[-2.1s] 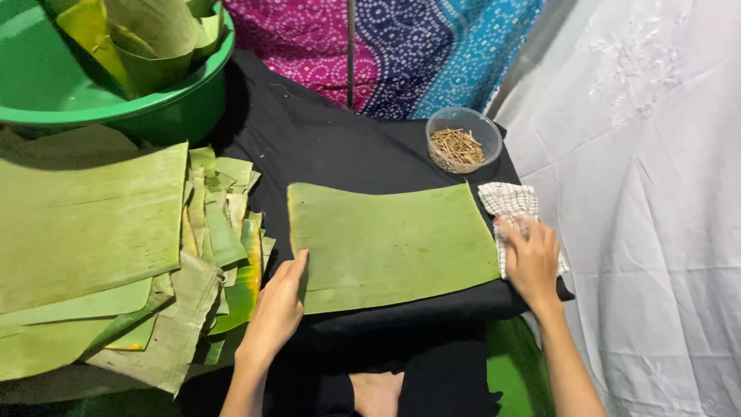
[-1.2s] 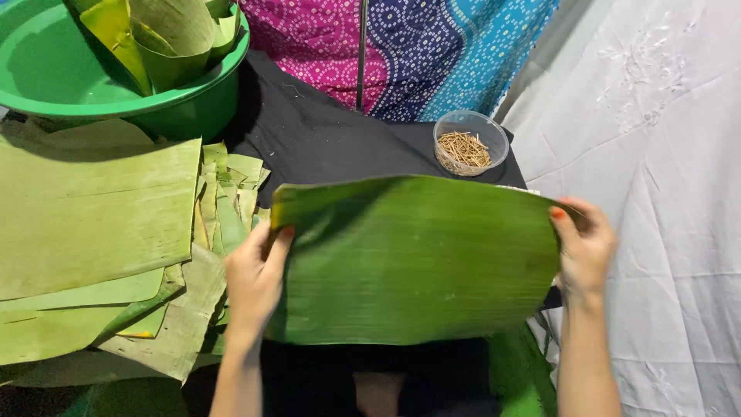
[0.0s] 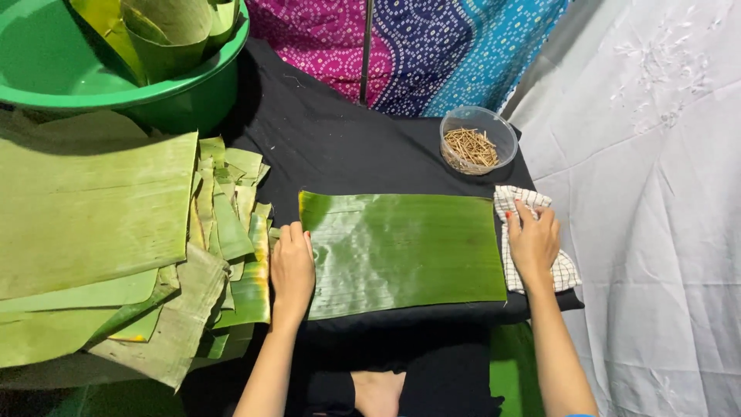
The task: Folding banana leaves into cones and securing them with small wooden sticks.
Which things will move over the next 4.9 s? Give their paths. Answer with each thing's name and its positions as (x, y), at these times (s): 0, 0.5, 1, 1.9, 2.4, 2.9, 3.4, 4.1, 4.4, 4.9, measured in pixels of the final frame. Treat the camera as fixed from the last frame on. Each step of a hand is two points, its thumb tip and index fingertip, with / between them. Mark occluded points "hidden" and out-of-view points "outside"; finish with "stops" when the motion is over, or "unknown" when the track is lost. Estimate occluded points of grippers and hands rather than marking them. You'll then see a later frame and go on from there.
banana leaf sheet: (403, 254) (403, 254) (403, 254) (403, 254) (403, 254) (403, 254) (403, 254) (410, 257) (416, 257) (464, 182)
white checked cloth: (534, 239) (419, 254) (397, 242) (388, 246) (388, 242) (480, 240) (539, 245) stops
left hand: (306, 233)/(299, 233) (305, 231)/(299, 228) (308, 232)/(301, 225) (306, 233)/(301, 224) (311, 234)/(303, 223) (309, 235)/(301, 226) (307, 234)/(301, 226) (309, 242)/(303, 235) (309, 245)/(303, 238) (307, 189)/(304, 175)
right hand: (508, 215)/(517, 206) (436, 209)/(439, 211) (375, 218)/(375, 206) (369, 221)/(374, 216) (370, 211)/(375, 209) (464, 202)/(480, 207) (524, 220)/(529, 207) (486, 224)/(496, 217) (494, 229)/(502, 221) (569, 203)/(570, 194)

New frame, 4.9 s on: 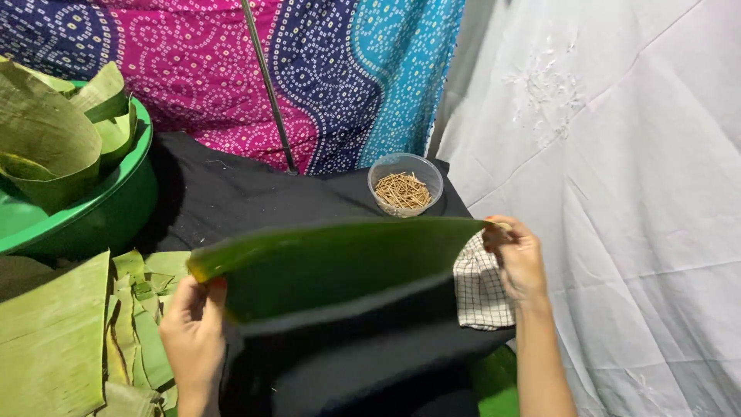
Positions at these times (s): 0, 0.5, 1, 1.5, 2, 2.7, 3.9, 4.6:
banana leaf sheet: (347, 264) (364, 297) (359, 307) (354, 305) (346, 308) (341, 310) (290, 334) (261, 362)
left hand: (222, 286)/(218, 271) (259, 344)/(271, 340) (291, 331)/(290, 340) (287, 326)/(298, 293) (263, 368)/(301, 311) (262, 355)/(291, 329) (298, 311)/(309, 312) (276, 308)/(295, 299)
right hand: (490, 231)/(489, 222) (483, 286)/(475, 282) (460, 294)/(460, 273) (449, 282)/(459, 265) (452, 287)/(456, 263) (456, 279)/(452, 271) (340, 402)/(328, 362) (351, 353)/(325, 285)

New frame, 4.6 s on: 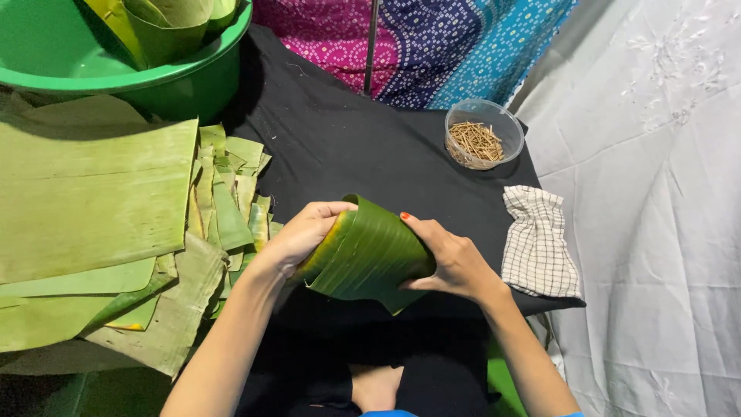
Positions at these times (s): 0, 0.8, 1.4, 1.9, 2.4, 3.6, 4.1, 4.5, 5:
banana leaf sheet: (368, 253) (350, 236) (342, 225) (350, 220) (371, 225) (402, 229) (405, 218) (407, 217) (411, 237)
left hand: (349, 221)/(366, 218) (413, 273)/(406, 249) (381, 267)/(394, 237) (379, 250)/(389, 233) (380, 263)/(390, 247) (382, 252)/(390, 226) (387, 257)/(389, 226) (402, 265)/(397, 235) (412, 276)/(372, 213)
right hand: (404, 284)/(401, 213) (400, 258)/(405, 239) (377, 289)/(380, 239) (377, 283)/(386, 248) (388, 263)/(404, 192) (402, 252)/(423, 244) (399, 256)/(428, 244) (393, 253)/(434, 242) (418, 266)/(445, 246)

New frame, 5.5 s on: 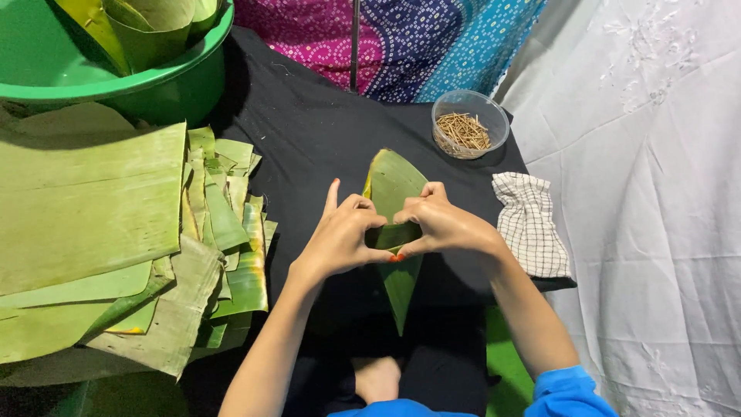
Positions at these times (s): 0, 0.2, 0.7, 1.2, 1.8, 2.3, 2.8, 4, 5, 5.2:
banana leaf sheet: (396, 235) (394, 238) (390, 235) (378, 231) (392, 218) (430, 193) (444, 175) (438, 173) (428, 167) (428, 166)
small wooden stick: hidden hidden hidden hidden hidden hidden hidden (478, 139) (451, 179) (450, 177)
left hand: (390, 261)/(377, 237) (388, 264)/(375, 247) (391, 256)/(361, 246) (385, 253)/(381, 241) (399, 239)/(392, 234) (437, 208)/(428, 207) (448, 190)/(440, 193) (443, 185)/(438, 187) stops
right hand: (401, 262)/(410, 238) (395, 263)/(394, 229) (389, 255)/(377, 203) (396, 255)/(396, 213) (418, 258)/(431, 221) (465, 235)/(481, 212) (524, 166)/(518, 155) (482, 148)/(478, 129) (452, 181)/(458, 179) (454, 180)/(457, 179)

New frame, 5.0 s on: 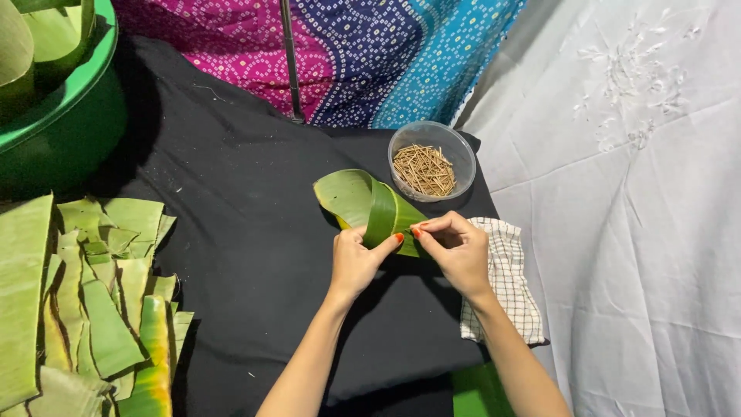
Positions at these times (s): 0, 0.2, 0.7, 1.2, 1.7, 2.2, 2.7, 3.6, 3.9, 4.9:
banana leaf sheet: (384, 217) (385, 215) (386, 214) (389, 216) (397, 226) stops
left hand: (401, 235)/(396, 240) (400, 237)/(394, 236) (400, 239)/(396, 241) (400, 241)/(395, 248) (401, 249)/(398, 254) (403, 247)/(406, 230) (402, 250)/(406, 235) stops

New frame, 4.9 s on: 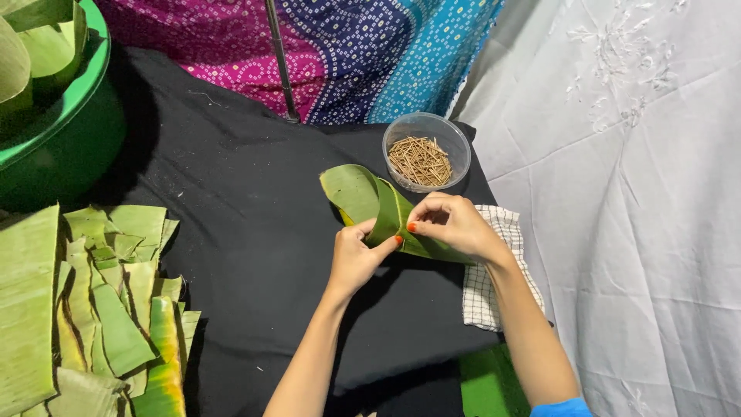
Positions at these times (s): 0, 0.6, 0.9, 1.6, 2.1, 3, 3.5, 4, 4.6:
banana leaf sheet: (393, 217) (369, 243) (334, 266) (295, 302) (266, 307) outside outside outside outside
small wooden stick: (406, 231) (388, 255) (357, 276) (326, 302) (297, 304) hidden hidden hidden hidden
left hand: (396, 242)/(396, 230) (379, 260)/(378, 245) (343, 285)/(336, 253) (309, 327)/(233, 294) (270, 330)/(248, 291) outside outside (36, 138)/outside (11, 160)/outside
right hand: (414, 230)/(411, 224) (392, 260)/(388, 212) (360, 288)/(361, 221) (330, 314)/(340, 258) (305, 326)/(309, 273) (55, 217)/(53, 91) outside (38, 117)/outside (43, 152)/(5, 86)

